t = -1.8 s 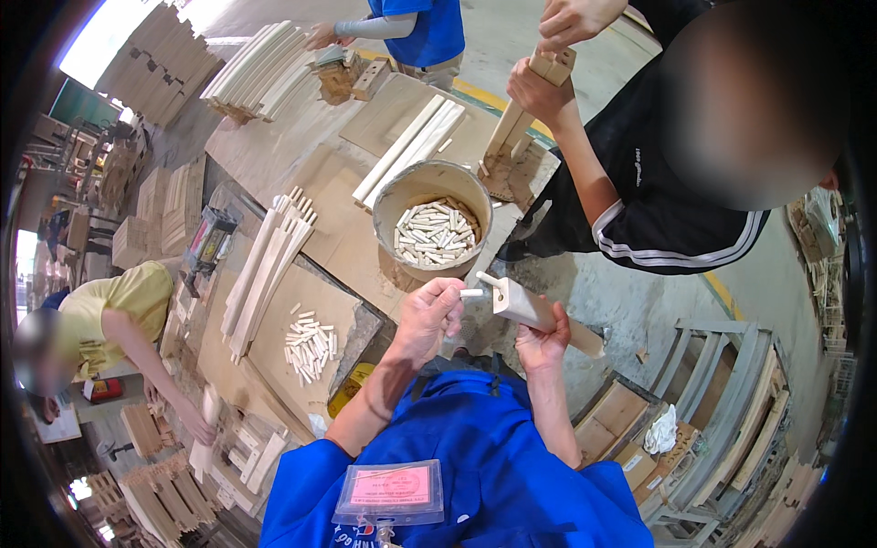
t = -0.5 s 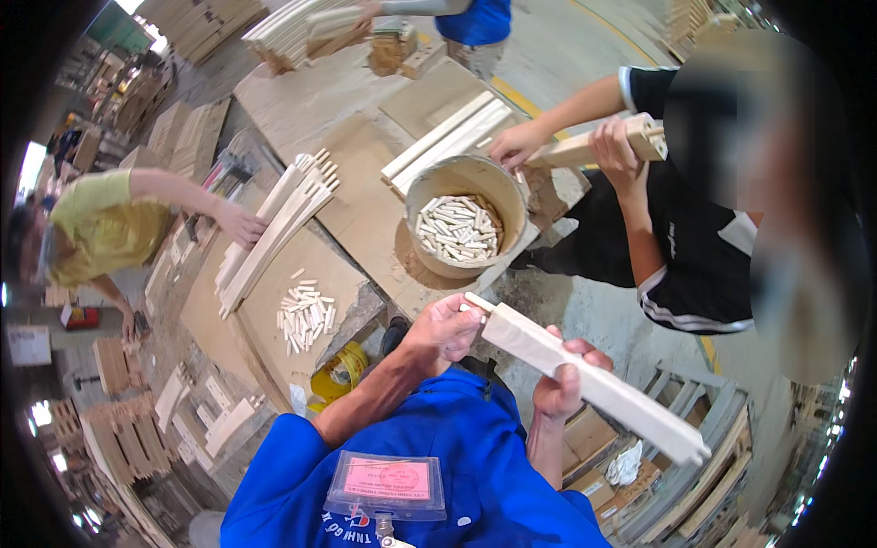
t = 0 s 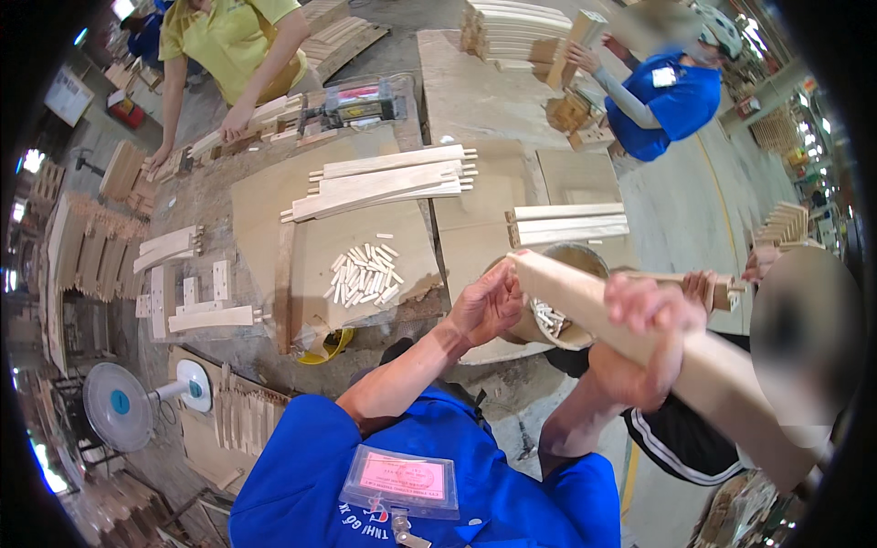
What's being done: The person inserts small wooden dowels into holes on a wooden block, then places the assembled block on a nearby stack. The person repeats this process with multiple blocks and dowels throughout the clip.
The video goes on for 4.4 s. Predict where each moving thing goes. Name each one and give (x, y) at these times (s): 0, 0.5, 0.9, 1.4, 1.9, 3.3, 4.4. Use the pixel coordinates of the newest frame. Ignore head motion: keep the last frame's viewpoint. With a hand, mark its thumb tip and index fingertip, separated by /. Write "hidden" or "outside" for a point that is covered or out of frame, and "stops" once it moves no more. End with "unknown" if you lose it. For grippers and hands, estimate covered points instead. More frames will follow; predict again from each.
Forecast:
single wooden rail with dowels: (644, 336) (520, 190) (383, 155) (397, 155) stops
pair of drilled wooden rails: (571, 229) (571, 229) (571, 229) (580, 237) (506, 254) (583, 428) (564, 390)
handful of wooden dowels: hidden hidden hidden hidden hidden (550, 295) (583, 299)
left hand: (496, 266)/(516, 258) (416, 256)/(406, 225) (354, 187)/(352, 158) (539, 245)/(552, 222) (461, 275)/(459, 262) (533, 310)/(536, 310) (593, 309)/(591, 309)
right hand: (650, 338)/(653, 317) (474, 195)/(476, 200) (442, 289)/(467, 268) (466, 366)/(486, 361) (457, 310)/(463, 304) (566, 432)/(598, 428) (539, 397)/(563, 382)

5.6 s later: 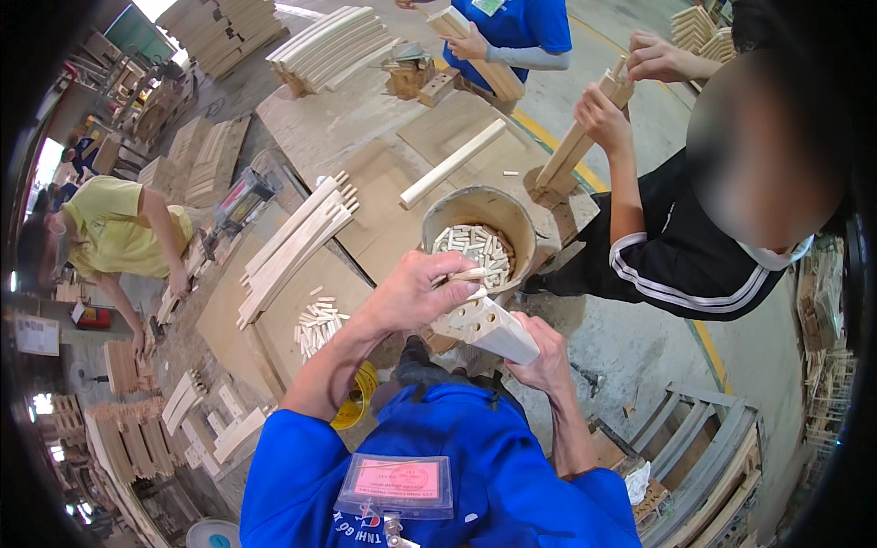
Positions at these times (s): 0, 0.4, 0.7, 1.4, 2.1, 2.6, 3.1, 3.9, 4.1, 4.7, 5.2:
pair of drilled wooden rails: (499, 332) (519, 327) (514, 309) (530, 311) (510, 339) (499, 319) (497, 331) (521, 318) (512, 317) (504, 323) (496, 308)
handful of wooden dowels: (441, 281) (442, 289) (456, 287) hidden hidden hidden hidden (404, 285) (425, 296) (428, 304) (392, 309)
small wooden dowel: (469, 274) (470, 303) (473, 296) (478, 283) (471, 295) (456, 277) (452, 283) (492, 272) (479, 274) (468, 276) (464, 261)
small wooden dowel: hidden hidden hidden hidden hidden hidden hidden (437, 277) (458, 287) (453, 289) (450, 270)
left hand: (472, 291)/(478, 281) (469, 284)/(474, 288) (483, 279)/(489, 290) (473, 292)/(475, 278) (483, 301)/(484, 297) (456, 274)/(460, 272) (467, 344)/(482, 326) (436, 281)/(444, 275) (453, 289)/(459, 285) (451, 295)/(453, 282) (399, 276)/(401, 276)
right hand: (510, 356)/(514, 313) (499, 360)/(499, 316) (495, 344)/(498, 295) (513, 346)/(518, 313) (514, 366)/(516, 327) (512, 349)/(517, 309) (500, 367)/(493, 326) (515, 357)/(513, 326) (511, 352)/(508, 317) (503, 352)/(507, 313) (505, 341)/(508, 302)

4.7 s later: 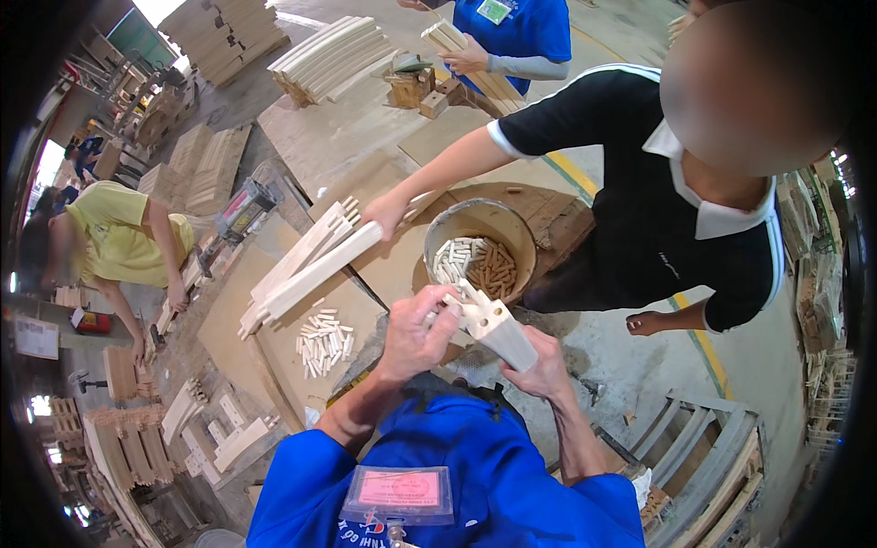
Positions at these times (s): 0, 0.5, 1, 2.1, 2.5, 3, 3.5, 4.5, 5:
pair of drilled wooden rails: (504, 336) (496, 320) (492, 348) (492, 335) (489, 341) (452, 326) (474, 328) (452, 336) (257, 333)
handful of wooden dowels: (430, 318) (394, 322) hidden (366, 329) (407, 343) hidden hidden hidden hidden
small wooden dowel: (469, 289) (464, 275) hidden (458, 291) (456, 293) (413, 279) (430, 274) hidden hidden
small wooden dowel: (455, 303) (451, 284) hidden (447, 299) (443, 306) (393, 291) (423, 294) hidden hidden
small wooden dowel: hidden (403, 341) hidden (476, 300) (478, 301) (470, 285) (460, 266) hidden hidden
small wooden dowel: hidden hidden hidden (385, 347) (424, 355) hidden hidden (408, 344) hidden
left hand: (453, 309)/(455, 296) (401, 289)/(403, 289) (446, 338)/(467, 319) (369, 304)/(371, 299) (400, 313)/(405, 315) (415, 278)/(426, 283) (448, 319)/(451, 315) (403, 335)/(405, 326) (170, 429)/(166, 417)
right hand: (504, 364)/(507, 325) (505, 353)/(508, 315) (509, 370)/(506, 336) (500, 361)/(507, 321) (488, 372)/(490, 338) (469, 370)/(460, 335) (478, 366)/(466, 330) (468, 358)/(468, 318) (250, 283)/(247, 283)

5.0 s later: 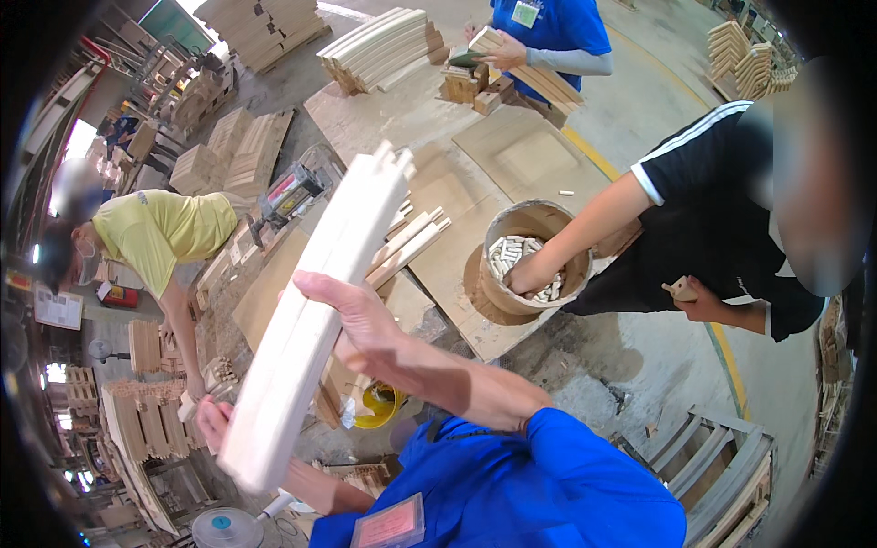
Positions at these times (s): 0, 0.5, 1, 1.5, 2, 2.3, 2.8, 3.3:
pair of drilled wooden rails: (312, 318) (412, 269) (431, 282) (421, 277) (418, 280) (412, 286) (409, 296) (475, 367)
handful of wooden dowels: hidden (311, 358) (322, 269) (323, 259) hidden hidden hidden hidden
left hand: (203, 411)/(200, 399) (306, 340)/(304, 333) (344, 269)/(324, 248) (343, 257)/(343, 220) (352, 260)/(364, 243) (343, 272)/(353, 260) (337, 291)/(337, 257) (433, 364)/(422, 348)
right hand: (311, 266)/(303, 266) (459, 249)/(430, 251) (472, 253)/(441, 251) (469, 253)/(441, 251) (464, 252)/(434, 251) (461, 256)/(428, 256) (438, 271)/(419, 271) (516, 356)/(493, 342)

